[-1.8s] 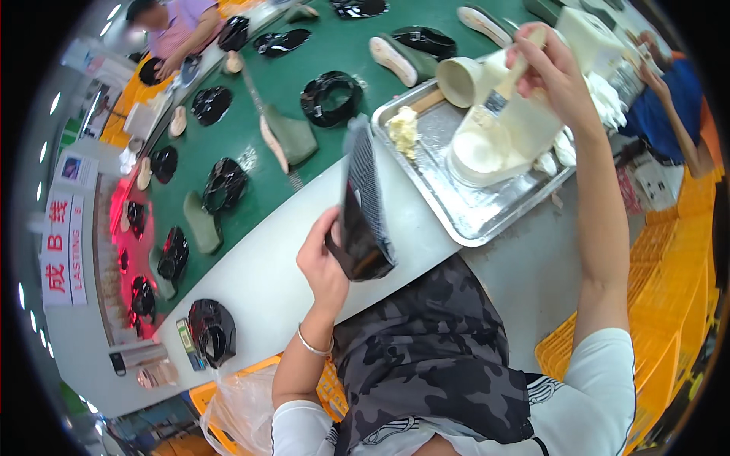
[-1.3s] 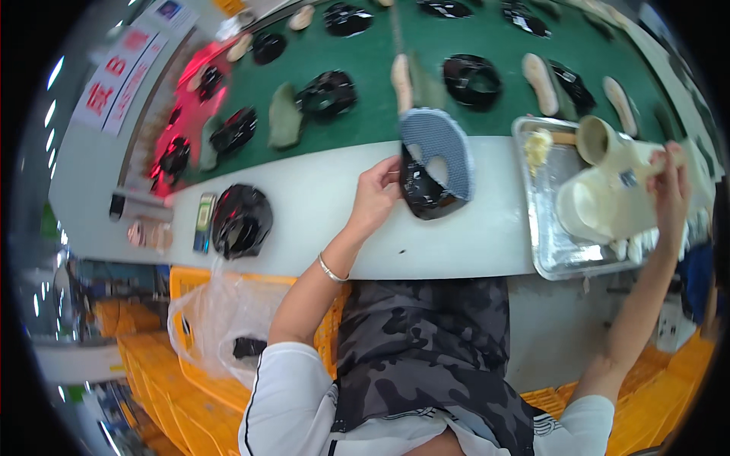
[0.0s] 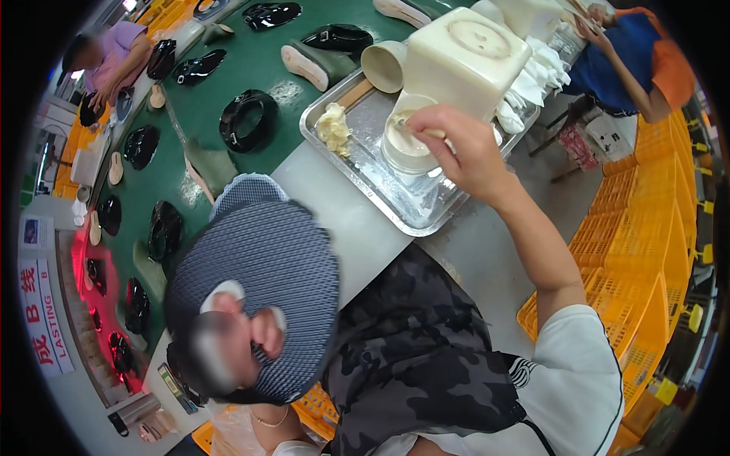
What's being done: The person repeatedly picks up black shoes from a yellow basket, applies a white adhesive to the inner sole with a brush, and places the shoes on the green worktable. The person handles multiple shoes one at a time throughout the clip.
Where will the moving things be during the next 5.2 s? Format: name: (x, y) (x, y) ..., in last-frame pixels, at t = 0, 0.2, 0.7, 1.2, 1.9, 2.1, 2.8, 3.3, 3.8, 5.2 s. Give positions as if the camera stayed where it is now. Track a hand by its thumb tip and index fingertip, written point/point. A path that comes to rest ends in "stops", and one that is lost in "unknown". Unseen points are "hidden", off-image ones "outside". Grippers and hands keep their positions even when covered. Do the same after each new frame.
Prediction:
wooden-handled glue brush: (422, 129) (426, 138) (454, 145) (455, 156) (455, 155) (467, 178) (467, 165) (441, 175) (434, 184) (439, 30)
glossy black shoe upper: (253, 302) (324, 277) (380, 263) (383, 274) (352, 261) (349, 251) (339, 221) (337, 253) (330, 260) (198, 269)
left hand: (243, 318)/(230, 301) (298, 283)/(311, 247) (355, 258)/(383, 232) (362, 272)/(386, 241) (335, 274)/(337, 235) (335, 275)/(326, 234) (333, 264)/(315, 224) (351, 265)/(347, 249) (346, 255)/(343, 246) (200, 300)/(198, 269)
right hand: (421, 132)/(420, 123) (425, 138)/(426, 130) (461, 135)/(446, 132) (432, 166)/(437, 151) (471, 139)/(458, 133) (488, 157)/(475, 152) (491, 147)/(490, 137) (434, 170)/(449, 147) (412, 187)/(437, 158) outside/(445, 1)

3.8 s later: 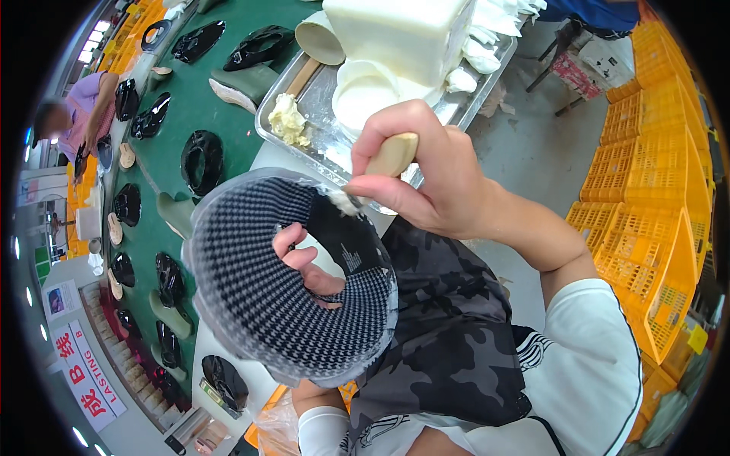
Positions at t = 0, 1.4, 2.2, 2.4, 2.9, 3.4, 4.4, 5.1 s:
wooden-handled glue brush: (376, 173) outside outside outside outside outside (387, 89) (383, 115)
glossy black shoe upper: (293, 276) (193, 302) (216, 295) stops
glossy black shoe upper: (225, 382) (225, 382) (225, 382) (225, 382) (227, 373) (212, 395) (335, 241) (365, 244)
left hand: (320, 258)/(311, 252) (209, 323)/(202, 295) (234, 317)/(224, 306) (220, 358)/(208, 353) (232, 385)/(221, 376) (221, 423)/(209, 413) (309, 248)/(332, 208) (342, 245)/(363, 204)
right hand: (351, 183)/(370, 141) outside outside outside outside outside (392, 77)/(387, 73) (362, 142)/(360, 115)

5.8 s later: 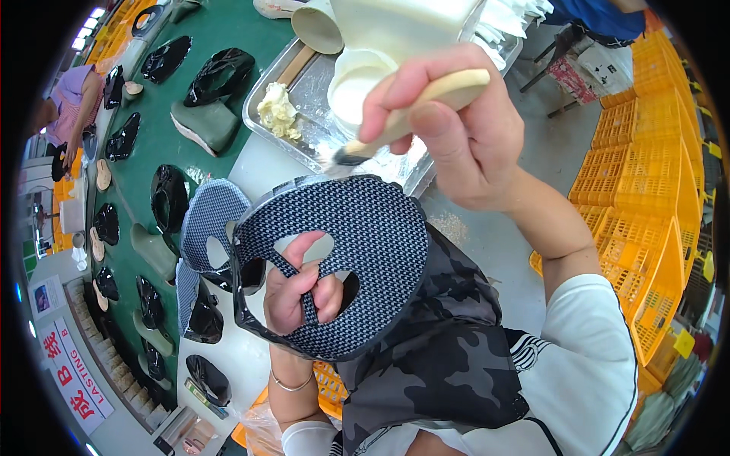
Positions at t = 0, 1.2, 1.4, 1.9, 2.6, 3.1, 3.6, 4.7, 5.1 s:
wooden-handled glue brush: (405, 120) (459, 152) (454, 96) (445, 125) (453, 130) (487, 184) (460, 84) (409, 109) (409, 109)
glossy black shoe upper: (331, 268) (307, 225) (303, 222) (296, 224) (309, 241) (290, 248) (265, 202) (240, 267) hidden
left hand: (306, 272)/(316, 226) (305, 261)/(273, 222) (318, 257)/(279, 219) (322, 227)/(329, 218) (317, 210)/(320, 212) (300, 226)/(306, 202) (286, 202)/(277, 181) (286, 262)/(250, 234) (321, 183)/(304, 163)
right hand: (408, 115)/(386, 89) (499, 106)/(482, 101) (496, 78)/(483, 62) (453, 116)/(455, 85) (434, 122)/(453, 94) (494, 161)/(493, 127) (467, 76)/(479, 55) (362, 250)/(328, 261) (296, 3)/(274, 27)

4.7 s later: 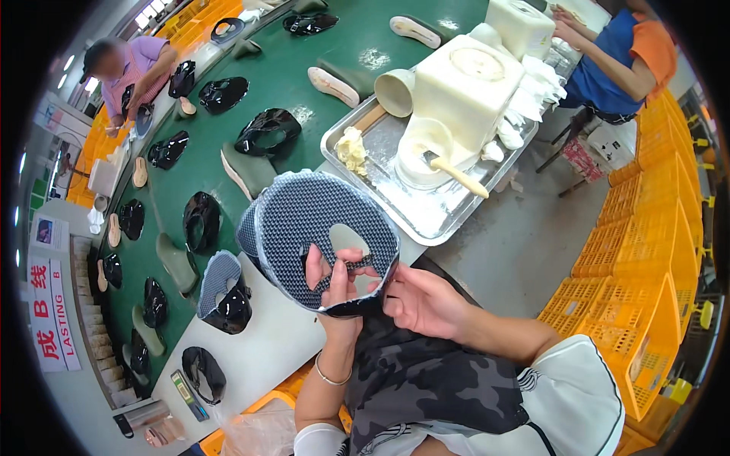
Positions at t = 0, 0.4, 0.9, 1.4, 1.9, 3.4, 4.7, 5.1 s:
glossy black shoe upper: (250, 237) (250, 237) (250, 237) (250, 237) (276, 241) (296, 180) (418, 19) (418, 27)
glossy black shoe upper: (325, 242) (320, 68) (335, 50) (335, 70) stops
left hand: (339, 265)/(311, 237) (374, 214)/(364, 195) (385, 217)/(384, 203) (392, 216)/(388, 203) (426, 243)/(421, 244) (421, 241)/(422, 232) (417, 252)/(416, 245) (414, 238)/(415, 234)
right hand: (406, 264)/(375, 271) (396, 74)/(377, 85) (361, 56)/(369, 49) (336, 72)/(338, 69) (340, 233)/(346, 240) (332, 181)/(317, 163) (437, 13)/(432, 2) (525, 10)/(525, 6)

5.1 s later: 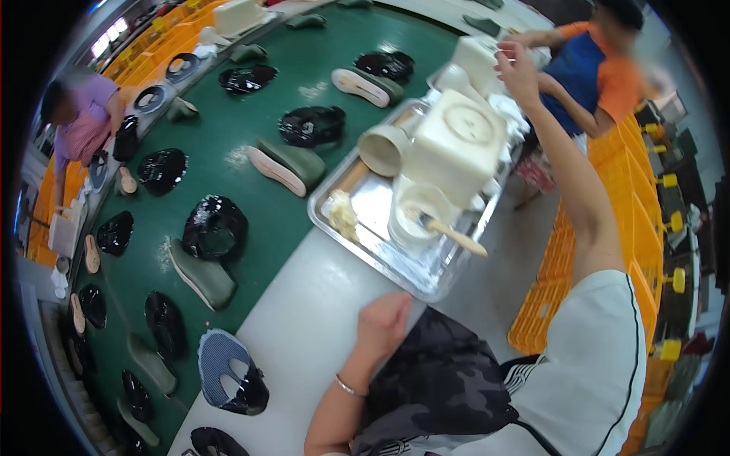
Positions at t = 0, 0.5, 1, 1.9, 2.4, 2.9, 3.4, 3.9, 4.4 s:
glossy black shoe upper: (219, 445) (219, 445) (219, 445) (219, 445) (219, 445) (219, 445) (219, 444) (269, 430) (338, 363)
small white cloth wad: hidden (473, 195) (338, 277) hidden hidden (320, 241) stops
left hand: (407, 302)/(407, 298) (400, 292)/(401, 288) (407, 291)/(406, 286) (368, 282)/(369, 288) (352, 303)/(356, 304) (342, 419)/(342, 417) outside/(202, 449) (267, 443)/(256, 423) (330, 368)/(335, 343)
right hand: (498, 55)/(497, 50) (476, 199)/(475, 188) (357, 266)/(336, 258) (371, 266)/(368, 262) (321, 232)/(316, 227) (349, 292)/(337, 287) (415, 307)/(409, 309) (476, 227)/(470, 213) (445, 219)/(442, 211)

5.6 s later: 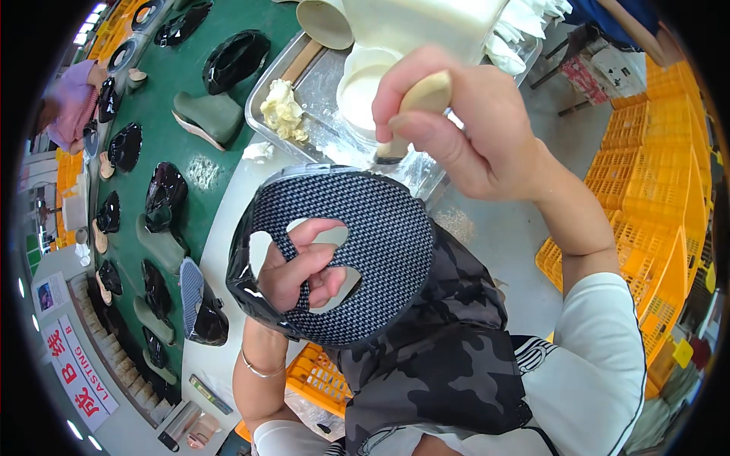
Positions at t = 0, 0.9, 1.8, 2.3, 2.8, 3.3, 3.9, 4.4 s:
wooden-handled glue brush: (411, 120) (428, 149) (411, 98) (420, 122) (410, 154) (414, 194) (445, 228) (389, 143)
glossy black shoe upper: (331, 255) (290, 248) (311, 228) (298, 227) (286, 209) (273, 242) (256, 261) (246, 230)
left hand: (323, 253)/(344, 230) (282, 258)/(279, 220) (308, 262)/(283, 216) (310, 247)/(296, 216) (301, 226)/(300, 191) (294, 231)/(275, 199) (274, 245)/(265, 216) (269, 241)/(265, 216)
right hand: (394, 121)/(386, 99) (456, 119)/(436, 114) (448, 64)/(437, 56) (451, 88)/(441, 79) (402, 149)/(415, 113) (392, 198)/(413, 157) (451, 212)/(464, 179) (387, 136)/(401, 105)

